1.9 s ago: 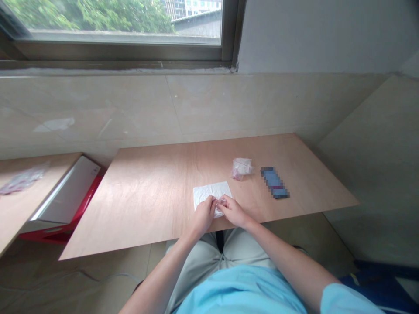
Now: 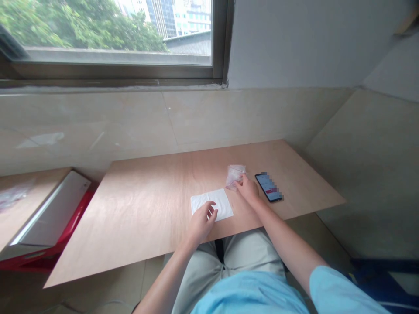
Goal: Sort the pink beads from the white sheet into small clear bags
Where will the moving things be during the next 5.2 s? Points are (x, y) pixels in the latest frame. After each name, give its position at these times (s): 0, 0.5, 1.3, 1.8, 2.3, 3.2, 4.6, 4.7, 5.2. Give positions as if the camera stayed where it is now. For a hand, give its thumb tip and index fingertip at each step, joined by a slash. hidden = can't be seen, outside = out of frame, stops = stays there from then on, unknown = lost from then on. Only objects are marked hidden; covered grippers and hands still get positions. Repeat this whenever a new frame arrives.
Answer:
left hand: (217, 210)/(217, 206) (222, 212)/(226, 201) (222, 216)/(224, 210) (223, 214)/(222, 221) (217, 214)/(227, 209) (219, 225)/(236, 213) (234, 233)/(228, 206) (221, 218)/(223, 202) (210, 214)/(229, 206)

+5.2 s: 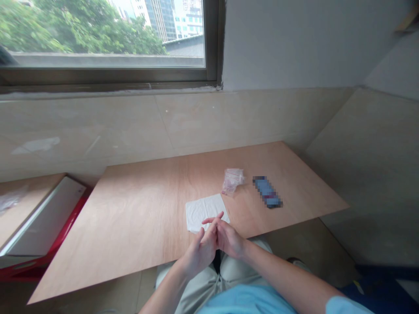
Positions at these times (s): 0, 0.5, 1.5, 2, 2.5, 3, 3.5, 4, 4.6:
small clear bead bag: (232, 180) (232, 180) (232, 180) (232, 180) (228, 181) (229, 181) (213, 213) (210, 223) (211, 228)
left hand: (202, 226)/(224, 215) (237, 253)/(228, 221) (233, 245)/(232, 223) (200, 216)/(206, 234) (199, 224)/(203, 218) (196, 234)/(199, 236) (207, 230)/(210, 232) (213, 221)/(213, 235) (212, 233)/(212, 239)
right hand: (218, 218)/(206, 224) (222, 216)/(212, 211) (215, 222)/(210, 235) (222, 206)/(218, 200) (233, 182)/(232, 177) (235, 181)/(233, 182) (222, 214)/(222, 205) (212, 230)/(214, 224) (213, 231)/(216, 226)

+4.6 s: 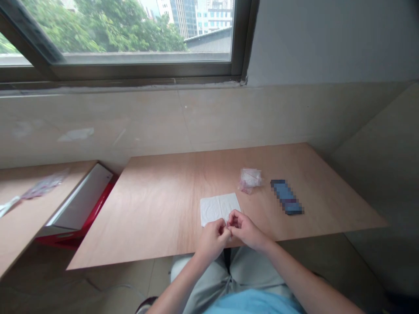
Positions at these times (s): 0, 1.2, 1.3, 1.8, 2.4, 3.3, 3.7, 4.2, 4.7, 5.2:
small clear bead bag: (227, 226) (227, 228) (226, 228) (226, 229) (224, 234) (217, 211) (218, 208) (212, 199) (200, 188) (204, 188)
left hand: (227, 230)/(226, 237) (231, 232)/(232, 215) (231, 232)/(231, 214) (229, 232)/(230, 219) (230, 242)/(227, 234) (217, 216)/(213, 209) (219, 215)/(217, 204) (211, 197)/(214, 195) (205, 186)/(200, 181) (209, 188)/(201, 176)
right hand: (228, 229)/(231, 224) (227, 227)/(226, 229) (227, 227)/(228, 229) (228, 229)/(223, 229) (226, 252)/(219, 243) (228, 207)/(221, 195) (224, 211)/(215, 197) (225, 210)/(216, 197) (225, 208)/(218, 198) (235, 199)/(229, 193)

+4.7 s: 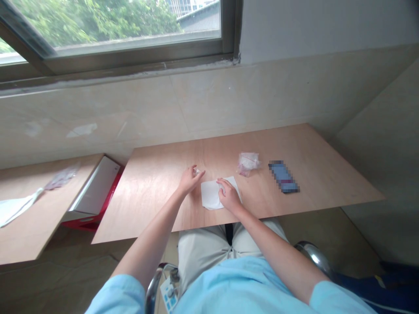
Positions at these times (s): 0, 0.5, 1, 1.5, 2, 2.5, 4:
small clear bead bag: hidden (248, 161) (245, 161) (227, 192) (222, 210) (223, 207) (227, 200)
left hand: (203, 171)/(198, 167) (207, 173)/(199, 163) (203, 172)/(199, 163) (216, 199)/(219, 203) (225, 204)/(223, 218) (225, 212)/(220, 220) (223, 199)/(226, 202)
right hand: (222, 190)/(215, 182) (231, 181)/(225, 176) (251, 161)/(249, 160) (238, 190)/(237, 194) (223, 212)/(223, 215) (225, 212)/(227, 214) (233, 196)/(228, 197)

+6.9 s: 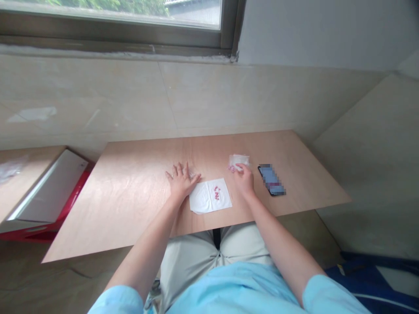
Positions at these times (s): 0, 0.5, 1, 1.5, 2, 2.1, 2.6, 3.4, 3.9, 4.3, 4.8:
small clear bead bag: (238, 162) (236, 164) (218, 204) (217, 204) (217, 212) (218, 214) (219, 215) (219, 213) (219, 209) (217, 209) (215, 215)
left hand: (199, 175)/(187, 163) (196, 187)/(196, 183) (220, 211)/(218, 202) (212, 203)/(211, 199) (218, 206)/(217, 218) (220, 207)/(217, 220) (218, 212)/(218, 222) (219, 215)/(218, 220) (227, 218)/(220, 196) (224, 212)/(221, 196) (219, 205)/(223, 207)
right hand: (237, 170)/(235, 165) (235, 156)/(237, 152) (221, 205)/(221, 206) (222, 203)/(220, 207) (218, 211)/(219, 216) (217, 215)/(217, 219) (217, 215)/(221, 218) (221, 211)/(224, 214) (221, 207)/(226, 205) (223, 206)/(219, 208) (222, 206)/(221, 209)

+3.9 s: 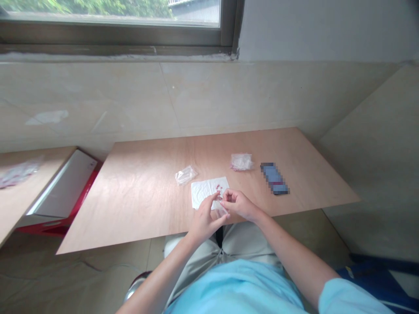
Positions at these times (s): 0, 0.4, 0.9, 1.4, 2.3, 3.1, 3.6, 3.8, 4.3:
small clear bead bag: (219, 206) (217, 207) (215, 212) (215, 201) (210, 189) (188, 175) (190, 173) (191, 173) (188, 171)
left hand: (228, 215)/(221, 193) (224, 210)/(222, 194) (219, 202)/(224, 204) (220, 201)/(223, 199) (212, 197)/(211, 188) (182, 173)/(195, 175) (196, 175)/(191, 165) (198, 177)/(190, 165) (198, 176)/(193, 165)
right hand: (221, 204)/(227, 203) (223, 203)/(220, 206) (222, 204)/(222, 207) (223, 203)/(222, 204) (220, 184)/(213, 176) (216, 185)/(210, 179) (215, 186)/(209, 180) (217, 183)/(212, 179) (239, 156)/(239, 152)

